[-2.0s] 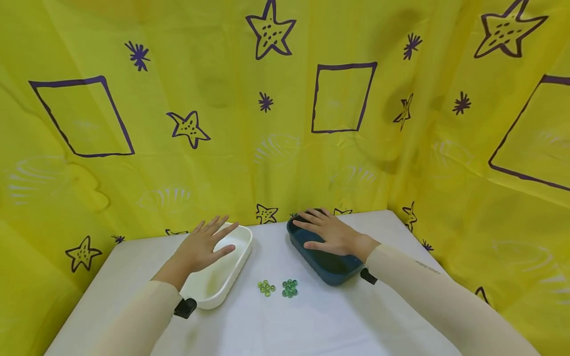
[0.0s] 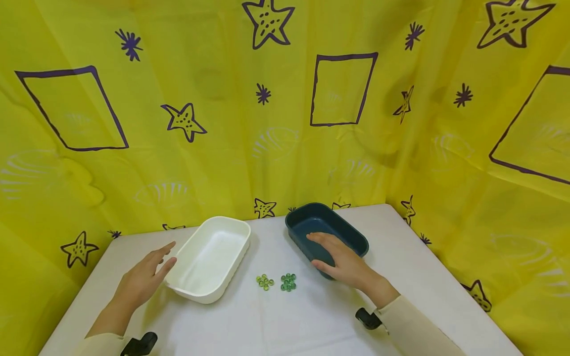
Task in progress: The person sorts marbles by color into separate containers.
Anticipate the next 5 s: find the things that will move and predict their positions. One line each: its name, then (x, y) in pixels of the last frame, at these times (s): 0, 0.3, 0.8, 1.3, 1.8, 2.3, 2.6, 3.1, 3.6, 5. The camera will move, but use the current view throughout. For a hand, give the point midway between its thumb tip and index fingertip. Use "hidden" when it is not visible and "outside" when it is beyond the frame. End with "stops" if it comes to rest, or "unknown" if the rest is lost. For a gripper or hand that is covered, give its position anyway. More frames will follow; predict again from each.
left hand: (178, 252) (175, 254) (171, 257) (172, 260) (168, 261) (169, 264) (169, 267) (169, 268) stops
right hand: (313, 251) (312, 254) (307, 260) (300, 270) (296, 280) (297, 285) stops

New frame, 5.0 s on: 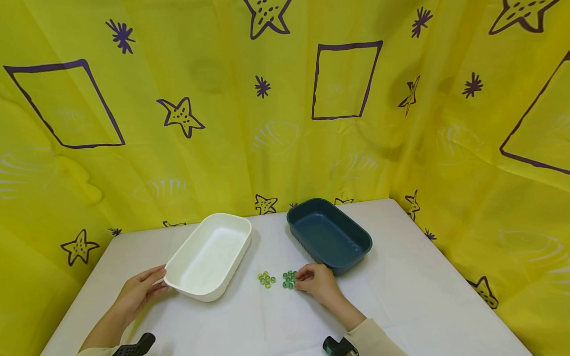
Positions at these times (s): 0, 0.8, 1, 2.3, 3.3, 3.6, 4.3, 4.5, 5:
green glass marble: (296, 280) (292, 279) (289, 278) (275, 277) (256, 272) (249, 269) (236, 263) (233, 264) (219, 267)
right hand: (298, 284) (295, 283) (293, 281) (279, 277) (259, 273) (253, 271) (242, 264) (237, 265) (224, 268)

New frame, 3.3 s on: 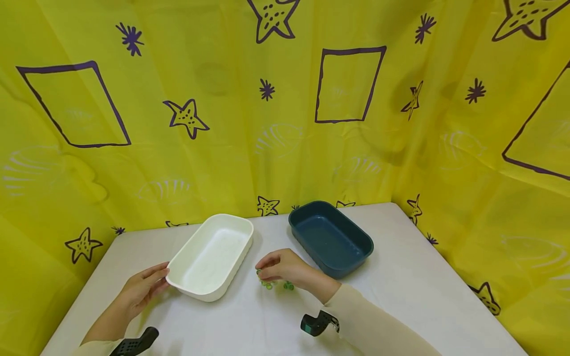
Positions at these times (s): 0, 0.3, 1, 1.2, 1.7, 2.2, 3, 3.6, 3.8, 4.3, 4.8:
green glass marble: (258, 272) (251, 269) (240, 263) (237, 263) (222, 266) (214, 267) (202, 267) (195, 265) (190, 268) (213, 278) (213, 278)
right hand: (261, 274) (255, 271) (244, 265) (239, 266) (226, 268) (216, 270) (203, 269) (198, 267) (194, 270) (194, 269) (207, 251)

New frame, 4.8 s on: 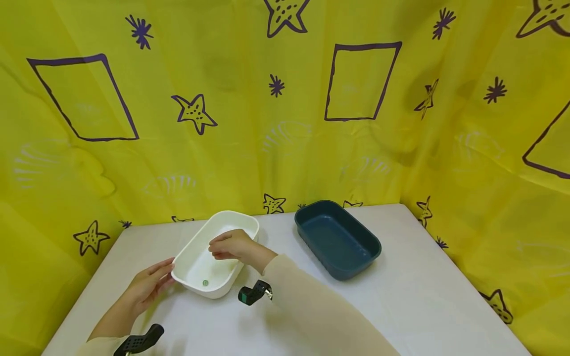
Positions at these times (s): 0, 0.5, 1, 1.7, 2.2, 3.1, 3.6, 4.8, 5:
right hand: (212, 249) (255, 238) (286, 255) (302, 270) (305, 272) (304, 276) stops

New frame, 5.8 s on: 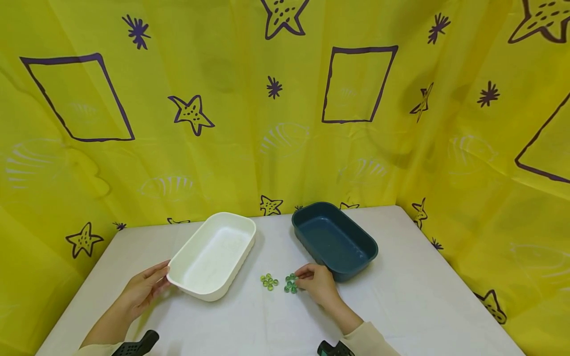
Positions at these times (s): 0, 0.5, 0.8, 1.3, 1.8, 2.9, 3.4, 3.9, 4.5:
green glass marble: (296, 278) (294, 276) (292, 274) (285, 274) (278, 273) (257, 270) (244, 268) (231, 267) (220, 264)
right hand: (299, 281) (298, 280) (294, 279) (287, 276) (282, 273) (260, 272) (247, 269) (234, 269) (223, 267)

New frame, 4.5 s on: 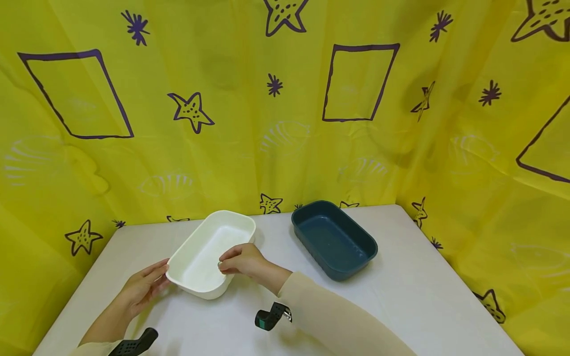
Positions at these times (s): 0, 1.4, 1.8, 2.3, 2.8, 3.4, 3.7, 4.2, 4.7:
green glass marble: (220, 263) (205, 259) (204, 258) (199, 258) (195, 266) (194, 282) (194, 282) hidden hidden
right hand: (223, 266) (207, 262) (206, 262) (201, 262) (199, 267) (203, 253) (228, 245) (275, 257) (298, 276)

